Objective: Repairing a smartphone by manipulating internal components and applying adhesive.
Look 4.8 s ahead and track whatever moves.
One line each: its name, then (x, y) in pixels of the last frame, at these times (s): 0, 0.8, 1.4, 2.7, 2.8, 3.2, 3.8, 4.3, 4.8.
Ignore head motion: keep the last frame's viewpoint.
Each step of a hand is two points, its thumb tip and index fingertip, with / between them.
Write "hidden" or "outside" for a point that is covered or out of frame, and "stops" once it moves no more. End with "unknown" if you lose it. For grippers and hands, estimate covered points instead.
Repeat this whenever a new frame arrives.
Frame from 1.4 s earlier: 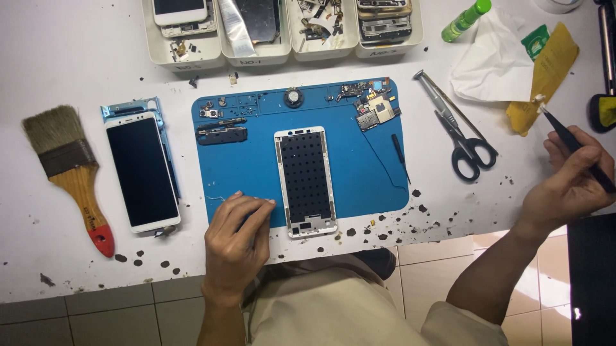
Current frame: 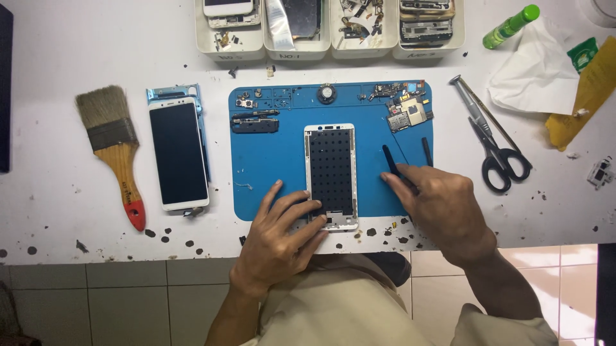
white tissue sheet: (534, 75) (534, 75) (567, 88) (357, 268) (355, 264) (354, 257) (349, 264) (349, 268) (352, 263)
black-handled scissors: (494, 154) (494, 154) (494, 154) (494, 154) (494, 154) (498, 157) (520, 201) (429, 252) (410, 259)
left hand: (328, 231)/(325, 221) (324, 256)/(298, 262) (337, 266)/(328, 253) (359, 274)/(362, 261) (359, 270)/(359, 258) (355, 264)/(354, 237) (353, 261)/(357, 246) (359, 264)/(359, 244) (363, 247)/(358, 229)
right hand: (383, 185)/(394, 169) (573, 53)/(601, 24) (580, 101)/(604, 85) (516, 182)/(530, 150) (511, 182)/(526, 147) (499, 181)/(513, 141) (521, 237)/(505, 192) (434, 286)/(402, 238) (419, 298)/(390, 247)

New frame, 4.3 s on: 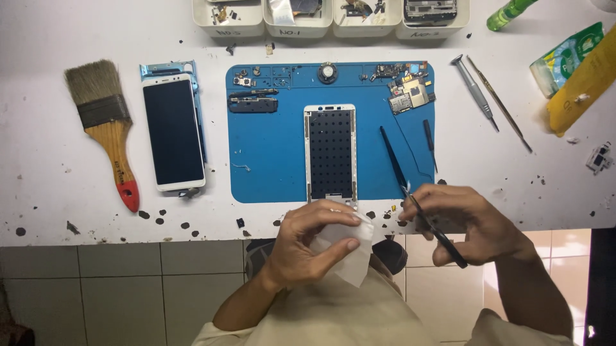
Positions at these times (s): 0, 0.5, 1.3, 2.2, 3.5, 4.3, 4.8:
white tissue sheet: (348, 246) (351, 240) (360, 242) (364, 247) (357, 235) (384, 208) (544, 64)
black-handled scissors: (430, 227) (411, 235) (406, 234) (404, 240) (489, 151) stops
small white tissue scrap: hidden hidden hidden hidden (353, 175) (345, 164) (300, 176)
left hand: (359, 242)/(359, 223) (363, 226)/(358, 207) (379, 238)/(379, 213) (385, 244)/(386, 215) (367, 214)/(348, 166) (362, 206)/(332, 159) (297, 182)/(284, 161)
right hand: (434, 265)/(402, 219) (418, 277)/(389, 227) (416, 277)/(386, 227) (409, 273)/(383, 234) (477, 174)/(496, 151) (402, 204)/(403, 179) (579, 62)/(596, 55)

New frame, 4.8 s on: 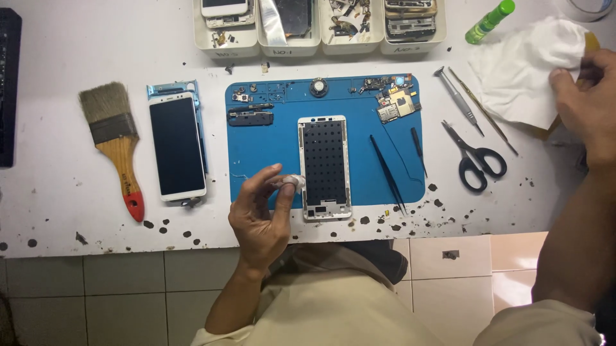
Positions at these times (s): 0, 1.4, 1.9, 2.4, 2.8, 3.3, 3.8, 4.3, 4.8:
small white tissue scrap: (293, 182) (334, 117) (330, 116) (325, 117) (338, 94) (334, 114) (318, 116) (315, 116) (290, 117)
left hand: (291, 188)/(278, 168) (315, 166)/(320, 163) (318, 164)/(320, 166) (315, 164)/(320, 166) (316, 166)/(322, 166) (327, 182)/(322, 165) stops
right hand: (556, 70)/(571, 63) (339, 122)/(332, 113) (335, 116)/(325, 103) (329, 116)/(324, 104) (340, 95)/(336, 88) (338, 117)/(331, 102) (323, 110)/(315, 100) (322, 112)/(313, 97) (295, 117)/(286, 103)

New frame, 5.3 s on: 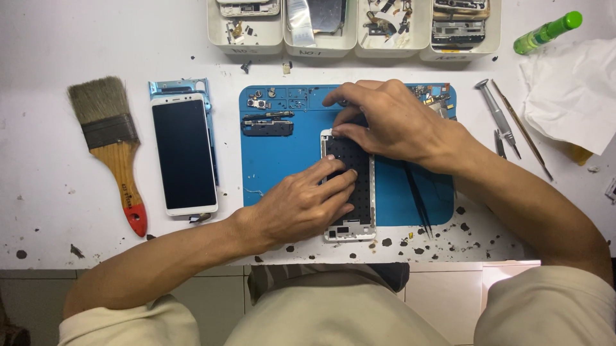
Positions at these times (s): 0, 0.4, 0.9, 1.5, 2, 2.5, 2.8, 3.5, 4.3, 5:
small white tissue scrap: (333, 132) (331, 130) (320, 133) (339, 124) (326, 133) (349, 132) (370, 131) (390, 105) (366, 132) (355, 131)
right hand: (338, 129)/(327, 105) (338, 127)/(328, 104) (324, 130)/(314, 107) (345, 124)/(333, 98) (333, 128)/(320, 104) (353, 131)/(344, 106) (374, 131)/(366, 108) (398, 116)/(388, 99) (371, 138)/(365, 127) (359, 129)/(356, 125)

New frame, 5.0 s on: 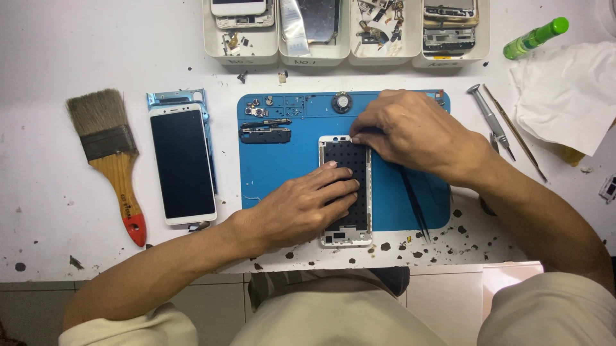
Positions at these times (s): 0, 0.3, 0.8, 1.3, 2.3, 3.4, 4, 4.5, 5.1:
small white tissue scrap: (351, 138) (346, 138) (320, 139) (319, 140) (371, 128) (319, 138) (330, 137) (328, 138) (319, 139)
right hand: (355, 136)/(352, 132) (347, 132)/(345, 129) (321, 134)/(319, 133) (321, 137)/(319, 135) (376, 123)/(378, 119) (320, 137)/(317, 134) (336, 133)/(335, 131) (334, 134)/(331, 131) (321, 138)/(319, 131)

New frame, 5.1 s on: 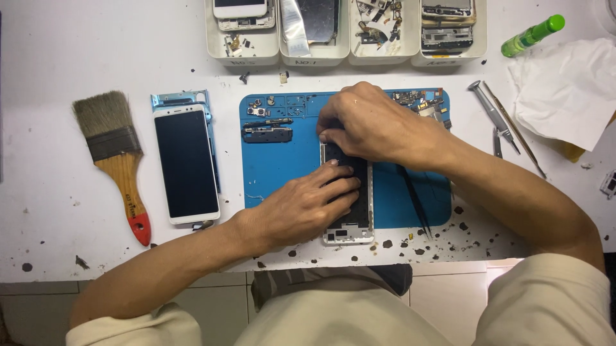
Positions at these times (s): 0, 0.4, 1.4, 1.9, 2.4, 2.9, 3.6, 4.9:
small white tissue scrap: (321, 136) (328, 136) (326, 136) (353, 134) (359, 135) (368, 135) (361, 136) (341, 136)
right hand: (322, 135)/(321, 129) (331, 131)/(331, 127) (333, 130)/(330, 127) (360, 132)/(359, 130) (363, 131)/(363, 127) (370, 132)/(372, 130) (365, 131)/(365, 129) (345, 129)/(345, 128)

